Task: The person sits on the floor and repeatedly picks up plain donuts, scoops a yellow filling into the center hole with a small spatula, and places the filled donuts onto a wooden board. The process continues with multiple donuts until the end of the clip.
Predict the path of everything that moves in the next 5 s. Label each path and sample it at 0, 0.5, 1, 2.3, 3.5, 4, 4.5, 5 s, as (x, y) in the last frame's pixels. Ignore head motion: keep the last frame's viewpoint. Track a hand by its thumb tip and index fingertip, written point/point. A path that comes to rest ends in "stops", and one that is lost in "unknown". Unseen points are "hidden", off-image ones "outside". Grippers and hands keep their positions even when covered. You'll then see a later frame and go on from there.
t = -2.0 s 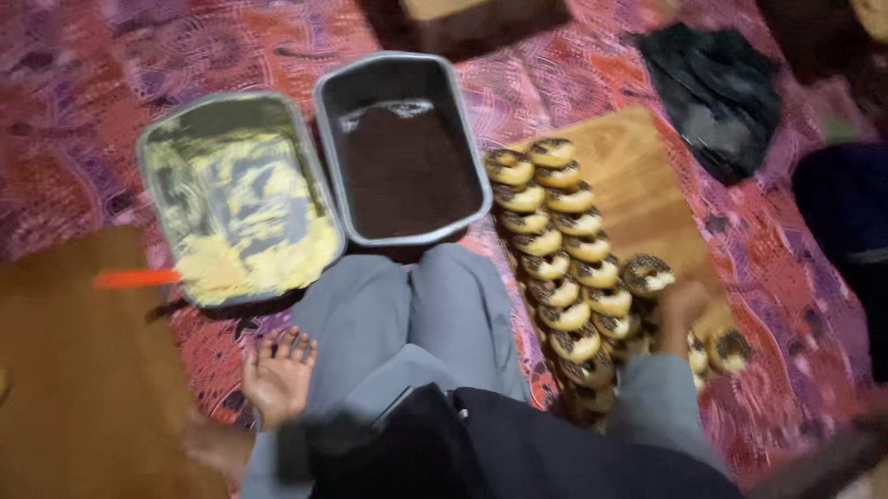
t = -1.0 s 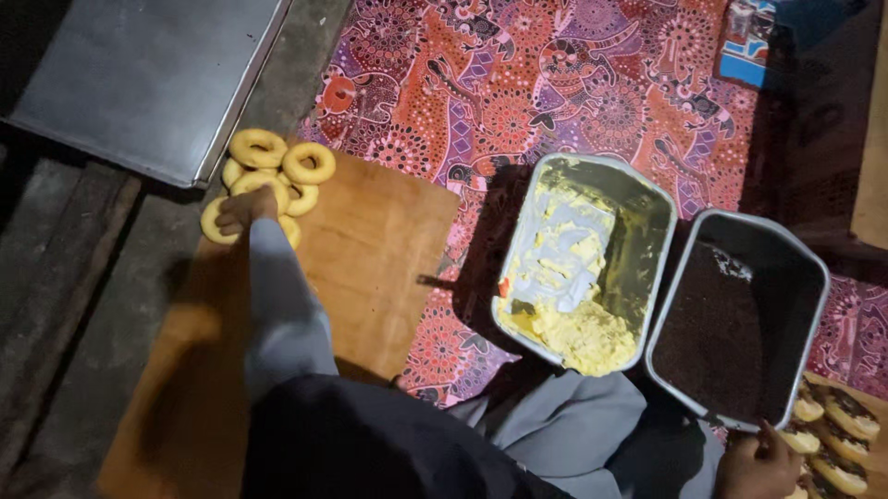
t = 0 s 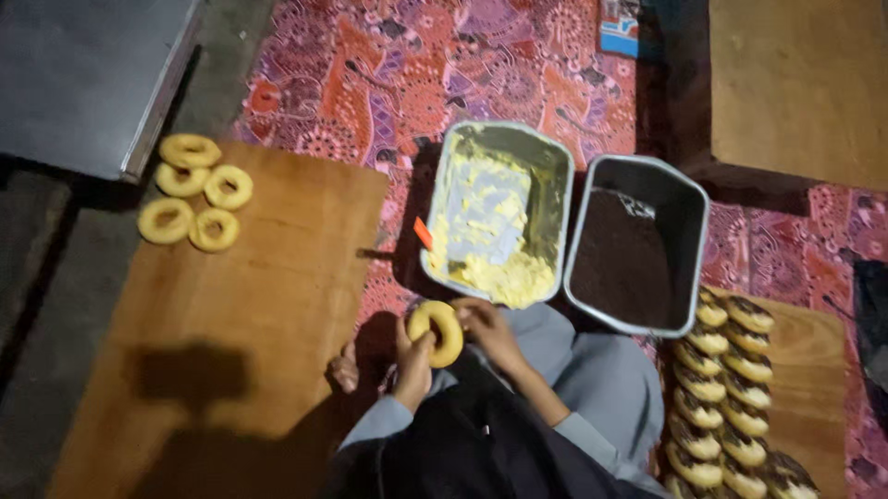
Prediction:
ring donut: (434, 333) (462, 342) (479, 257) (476, 270) (592, 273) (666, 347) (791, 437) (787, 445)
ring donut: (330, 197) (397, 249) (462, 298) (444, 319) (544, 349) (536, 345) (568, 353) (617, 391)
left hand: (432, 337)/(422, 313) (426, 338)/(438, 326) (453, 300)/(443, 283) (404, 311)/(430, 294) (503, 329)/(526, 328) (487, 328)/(507, 334) (506, 325)/(530, 332) (564, 347)/(580, 353)
right hand: (464, 310)/(457, 309) (470, 342)/(465, 326) (494, 257)/(486, 245) (471, 281)/(469, 263) (600, 275)/(606, 258) (710, 357)/(698, 341) (832, 460)/(848, 455) (619, 375)/(586, 360)

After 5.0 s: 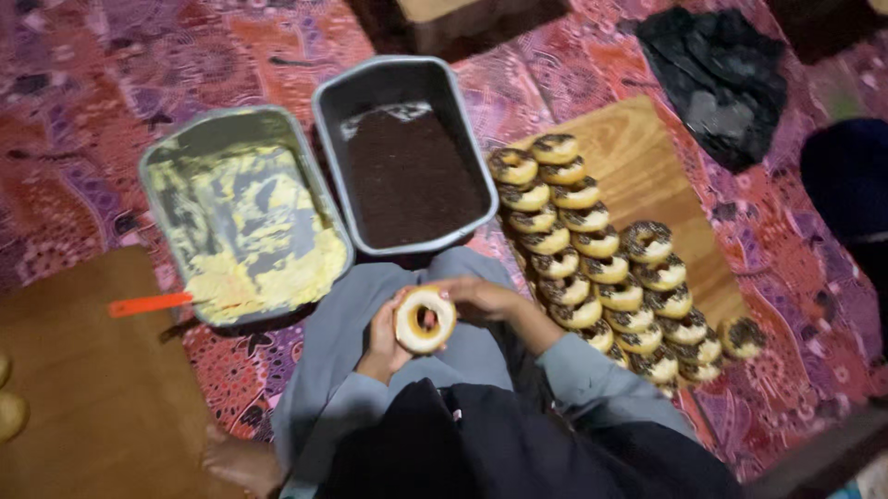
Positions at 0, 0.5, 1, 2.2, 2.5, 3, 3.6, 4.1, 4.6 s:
ring donut: (425, 320) (406, 206) (579, 218) hidden hidden hidden (618, 223) stops
ring donut: outside outside outside outside outside outside (84, 421) (341, 364) (259, 308)
ring donut: outside outside outside outside outside outside (105, 387) (282, 340) (289, 363)
ring donut: (7, 414) (7, 414) (7, 414) (7, 414) (7, 414) outside (103, 494) (97, 490) (97, 490)
ring donut: outside outside outside outside outside outside (142, 425) (109, 416) (109, 416)
ring donut: outside outside outside outside outside outside (31, 473) stops
left hand: (397, 293)/(418, 286) (334, 301)/(359, 289) (327, 299)/(352, 286) outside outside outside (125, 426)/(99, 403) (271, 368)/(265, 363) (240, 375)/(263, 357)
right hand: (445, 292)/(422, 292) (406, 223)/(402, 215) (611, 224)/(601, 220) (510, 214)/(509, 196) (474, 213)/(482, 205) (484, 218)/(487, 206) (460, 269)/(458, 254) (329, 364)/(326, 334) (279, 322)/(263, 306)

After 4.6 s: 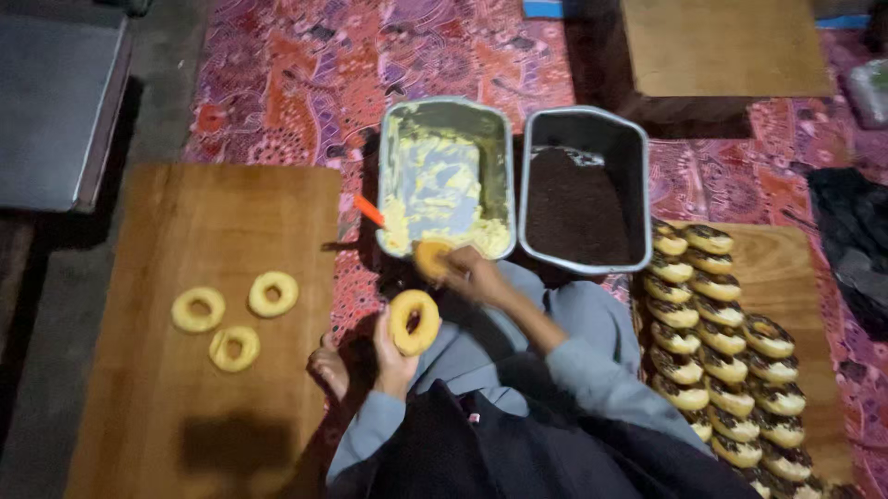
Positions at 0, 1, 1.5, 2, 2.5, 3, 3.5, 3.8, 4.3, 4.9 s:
ring donut: (436, 259) (443, 229) (463, 266) (531, 244) (583, 236) (771, 296) (759, 312) stops
ring donut: (413, 322) (412, 287) (430, 290) (484, 269) (506, 300) (512, 295) (528, 303) (571, 250) (576, 233) (808, 284)
left hand: (384, 309)/(406, 303) (378, 281)/(398, 270) (400, 275)/(420, 271) (454, 257)/(478, 250) (476, 290)/(499, 287) (477, 284)/(501, 283) (498, 289)/(524, 290) (494, 278)/(514, 280) (480, 275)/(505, 273) (400, 289)/(433, 286)
right hand: (444, 278)/(439, 259) (437, 252)/(433, 240) (469, 293)/(461, 267) (546, 269)/(537, 240) (590, 240)/(582, 227) (790, 304)/(809, 299) (703, 286)/(695, 276) (590, 246)/(566, 236) (579, 238)/(573, 229) (822, 297)/(841, 293)

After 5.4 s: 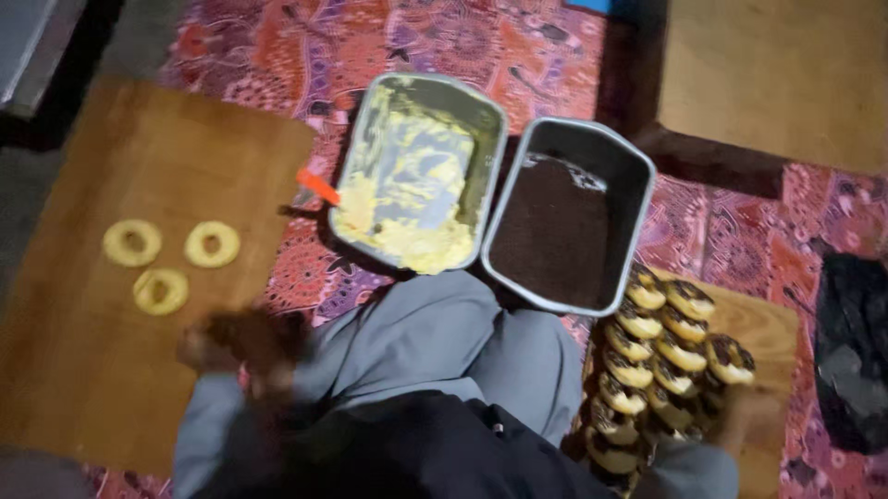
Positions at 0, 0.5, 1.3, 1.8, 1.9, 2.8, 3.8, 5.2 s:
ring donut: (160, 291) (211, 244) (382, 256) (375, 238) (404, 230) (376, 284) (540, 256) (763, 337)
ring donut: (212, 244) (231, 242) (362, 292) (369, 280) (371, 276) (373, 282) (465, 307) (515, 342)
left hand: (207, 322)/(226, 319) (228, 240)/(194, 267) (343, 275)/(366, 264) (344, 265)/(368, 255) (344, 266)/(368, 258) (350, 272)/(375, 257) (440, 288)/(462, 286) (490, 305)/(508, 314)
right hand: (749, 389)/(754, 384) (685, 369)/(694, 357) (394, 273)/(400, 246) (392, 257)/(386, 239) (408, 239)/(407, 230) (398, 302)/(386, 276) (537, 260)/(540, 246) (561, 335)/(534, 325)

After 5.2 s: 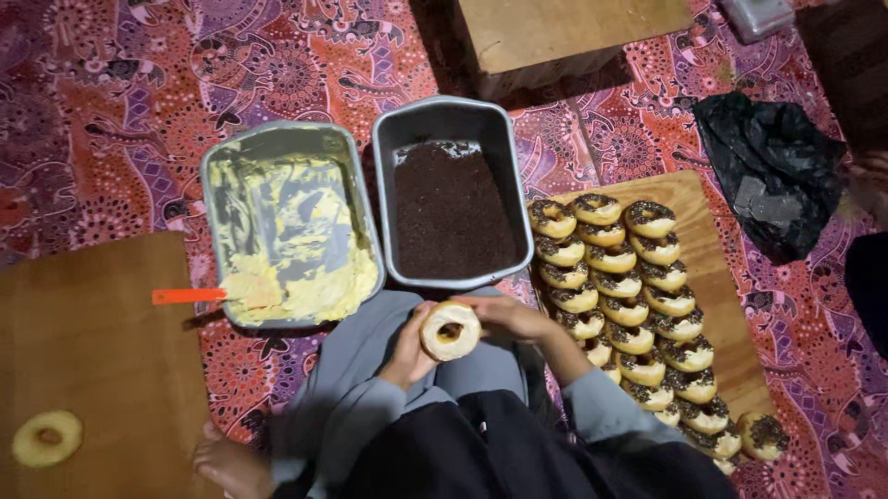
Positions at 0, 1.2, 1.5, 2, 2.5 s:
ring donut: (450, 330) (615, 249) (654, 193) (643, 186) (645, 199)
left hand: (418, 306)/(439, 305) (368, 309)/(388, 298) (318, 349)/(339, 331) (190, 420)/(216, 399) (182, 429)/(209, 412)
right hand: (482, 305)/(459, 306) (646, 253)/(640, 249) (675, 192)/(685, 187) (649, 207)/(695, 176) (633, 227)/(679, 182)

